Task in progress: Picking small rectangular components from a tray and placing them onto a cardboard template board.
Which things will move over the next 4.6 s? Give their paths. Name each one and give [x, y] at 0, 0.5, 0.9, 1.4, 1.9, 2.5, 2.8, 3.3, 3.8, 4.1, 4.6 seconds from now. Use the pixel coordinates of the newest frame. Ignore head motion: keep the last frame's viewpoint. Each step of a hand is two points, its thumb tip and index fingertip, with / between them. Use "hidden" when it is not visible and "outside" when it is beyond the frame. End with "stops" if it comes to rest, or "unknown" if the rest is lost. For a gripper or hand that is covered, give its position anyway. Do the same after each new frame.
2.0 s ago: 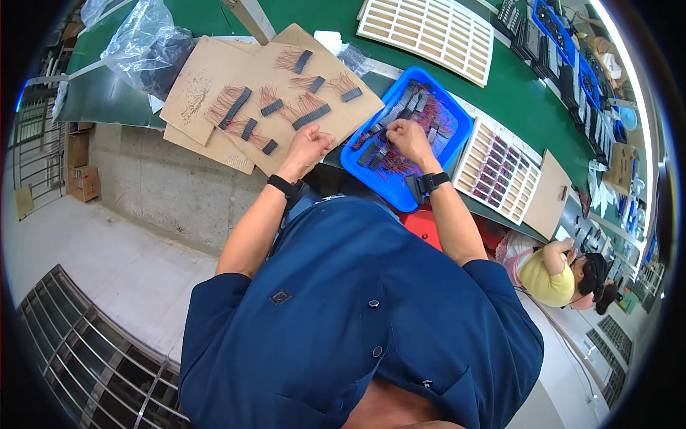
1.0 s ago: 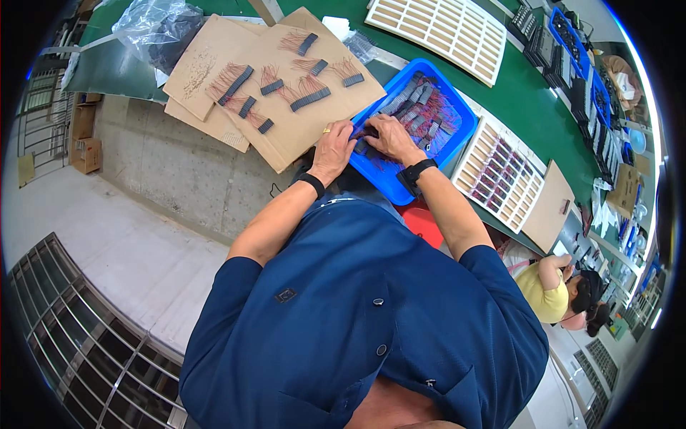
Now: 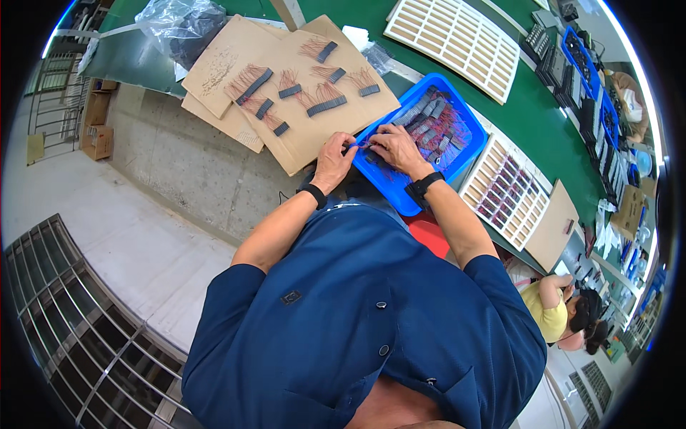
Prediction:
dark component strip with red wires: [349, 147] [311, 135] stops
left hand: [355, 148]/[351, 139] [290, 139]/[280, 133] [293, 144]/[288, 137] [306, 145]/[306, 144] [356, 152]/[359, 148] [387, 144]/[394, 134] [387, 132]/[391, 124] [382, 130]/[385, 122] [380, 131]/[383, 123] [386, 130]/[389, 123] [397, 123]/[399, 115]
right hand: [373, 148]/[371, 140] [318, 128]/[319, 119] [355, 129]/[359, 130] [361, 109]/[370, 119] [411, 139]/[414, 143] [432, 166]/[432, 170] [441, 143]/[442, 144] [477, 142]/[476, 144] [466, 141]/[466, 141] [457, 122]/[457, 120] [432, 121]/[440, 102]

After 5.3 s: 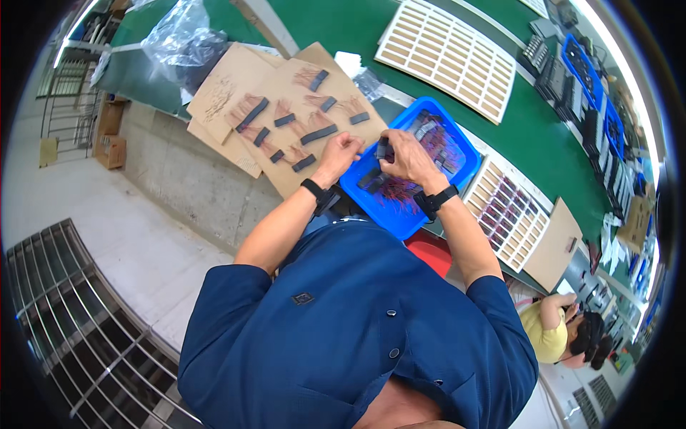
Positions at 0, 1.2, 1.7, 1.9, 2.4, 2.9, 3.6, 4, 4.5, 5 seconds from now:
dark component strip with red wires: [384, 149] [350, 161] [341, 153] [322, 148] [311, 145] [331, 145] [333, 150] [331, 143] stops
left hand: [361, 142]/[363, 143] [350, 166]/[354, 157] [341, 151]/[346, 145] [323, 147]/[327, 142] [316, 150]/[317, 144] [334, 147]/[331, 134] [333, 151]/[328, 136] [324, 153]/[326, 146] [327, 159]/[330, 155] [375, 159]/[376, 157]
right hand: [384, 158]/[386, 134] [346, 178]/[363, 164] [356, 163]/[358, 165] [350, 158]/[353, 159] [363, 130]/[372, 124] [347, 152]/[354, 144] [342, 154]/[347, 149] [367, 145]/[367, 143] [371, 147]/[373, 145] [437, 143]/[438, 142]

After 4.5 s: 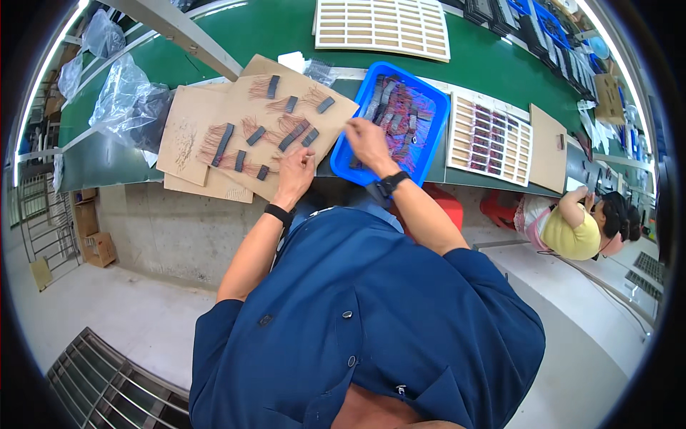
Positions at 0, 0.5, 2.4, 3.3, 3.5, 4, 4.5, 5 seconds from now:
short dark component block with red wires: hidden hidden [388, 86] [333, 125] [327, 122] stops
left hand: [311, 155]/[312, 151] [355, 137]/[355, 135] [370, 136]/[367, 132] [310, 175]/[307, 168] [303, 178]/[301, 172] [322, 156]/[320, 158] [305, 166]/[306, 167] [308, 166]/[306, 167]
right hand: [347, 126]/[348, 125] [404, 100]/[404, 100] [386, 90]/[390, 90] [337, 117]/[333, 113] [333, 74]/[330, 71] [351, 115]/[358, 115] [328, 128]/[335, 119] [406, 117]/[406, 114]

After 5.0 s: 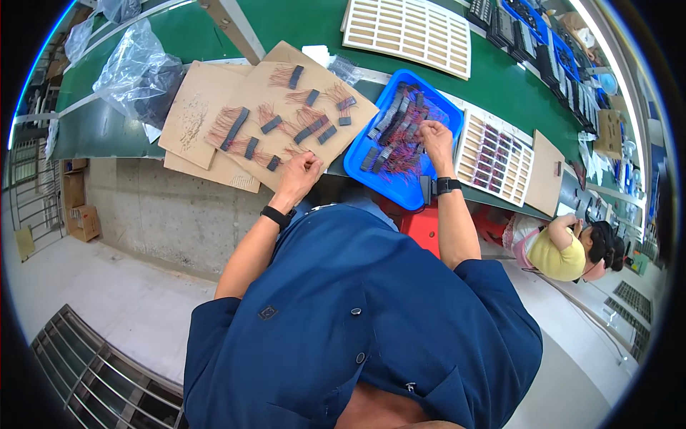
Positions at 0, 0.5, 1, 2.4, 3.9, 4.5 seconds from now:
dark component strip with red wires: hidden hidden [408, 98] [266, 95] [249, 97] [249, 97]
left hand: [320, 162]/[318, 163] [377, 147]/[377, 145] [377, 139]/[373, 135] [294, 174]/[293, 180] [383, 147]/[383, 141] [383, 145]/[384, 139]
right hand: [421, 126]/[420, 124] [418, 105]/[416, 104] [403, 103]/[406, 100] [278, 94]/[272, 89] [393, 121]/[401, 115] [392, 124]/[398, 116]

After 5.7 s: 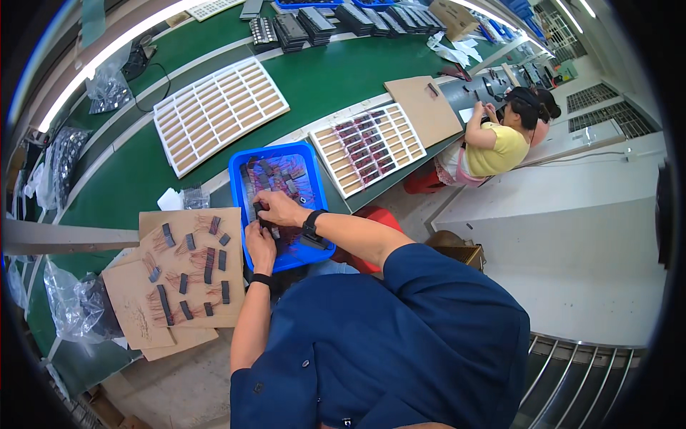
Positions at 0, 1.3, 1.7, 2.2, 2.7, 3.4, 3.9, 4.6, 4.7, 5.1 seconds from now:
dark component strip with red wires: [259, 210] [241, 206] [182, 225] [173, 214] [182, 215] stops
left hand: [264, 227]/[261, 221] [259, 212]/[251, 211] [208, 215]/[202, 218] [187, 222]/[184, 216] [183, 229]/[184, 225] [222, 239]/[223, 241] [263, 235]/[263, 236] [261, 235]/[262, 233] [261, 236]/[262, 234] [259, 240]/[260, 237]
right hand: [263, 212]/[259, 203] [249, 207]/[242, 196] [198, 219]/[190, 213] [192, 205]/[186, 199] [201, 205]/[194, 198] [250, 177]/[257, 177] [269, 218]/[274, 206] [271, 222]/[272, 212] stops

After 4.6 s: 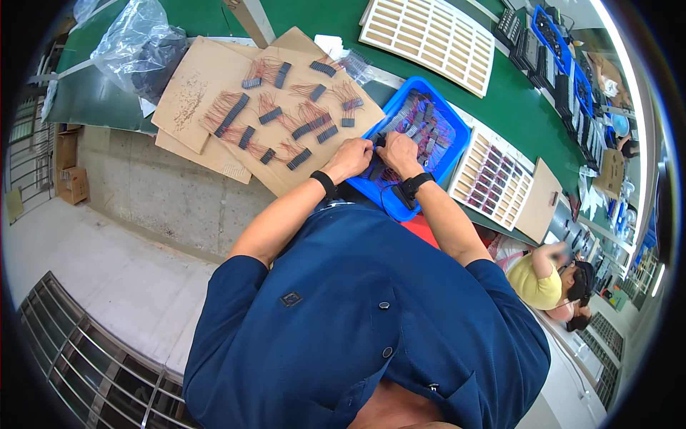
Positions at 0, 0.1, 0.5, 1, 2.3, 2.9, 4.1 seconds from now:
dark component strip with red wires: [379, 140] [379, 139] [378, 139] [363, 100] [296, 49] stops
left hand: [370, 150]/[370, 150] [369, 151]/[370, 150] [363, 152]/[364, 150] [345, 146]/[348, 143] [319, 75]/[323, 65] [314, 73]/[318, 62] [316, 67]/[316, 65]
right hand: [380, 148]/[388, 142] [379, 148]/[388, 142] [381, 149]/[391, 145] [358, 105]/[363, 113] [335, 72]/[337, 74] [333, 77]/[336, 80] [328, 76]/[331, 76]

